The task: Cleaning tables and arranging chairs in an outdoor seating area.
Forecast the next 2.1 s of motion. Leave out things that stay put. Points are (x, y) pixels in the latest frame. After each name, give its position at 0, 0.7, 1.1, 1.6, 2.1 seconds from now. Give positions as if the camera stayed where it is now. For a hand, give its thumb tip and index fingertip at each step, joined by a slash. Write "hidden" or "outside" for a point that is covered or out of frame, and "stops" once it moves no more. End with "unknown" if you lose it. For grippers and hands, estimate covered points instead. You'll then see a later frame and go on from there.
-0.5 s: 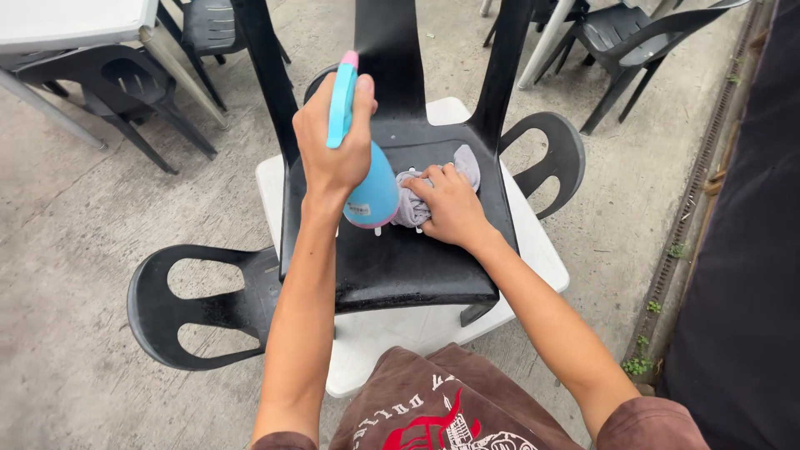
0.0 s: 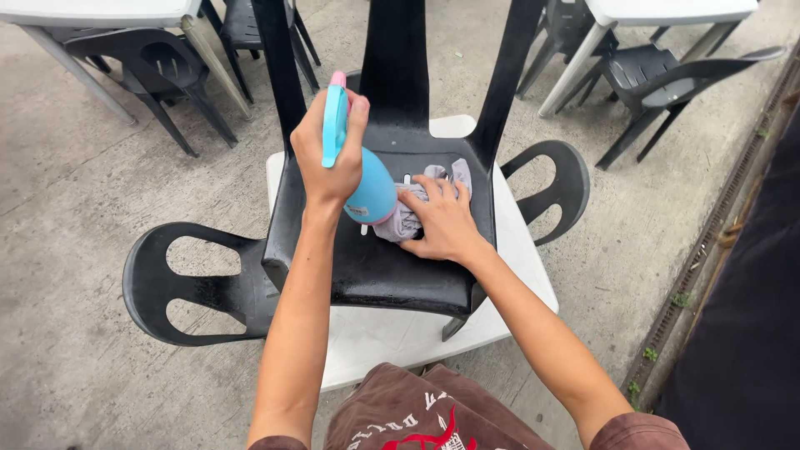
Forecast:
blue spray bottle with pink nozzle: (360, 172) (325, 209) (347, 203) (336, 208) (350, 210)
gray cleaning cloth: (415, 210) outside outside (291, 126) hidden
left hand: (358, 99)/(356, 113) (349, 157)/(343, 145) (369, 165)/(360, 134) (364, 175)/(357, 145) (363, 171)/(364, 153)
right hand: (410, 240)/(400, 193) outside outside (316, 111)/(279, 109) unknown

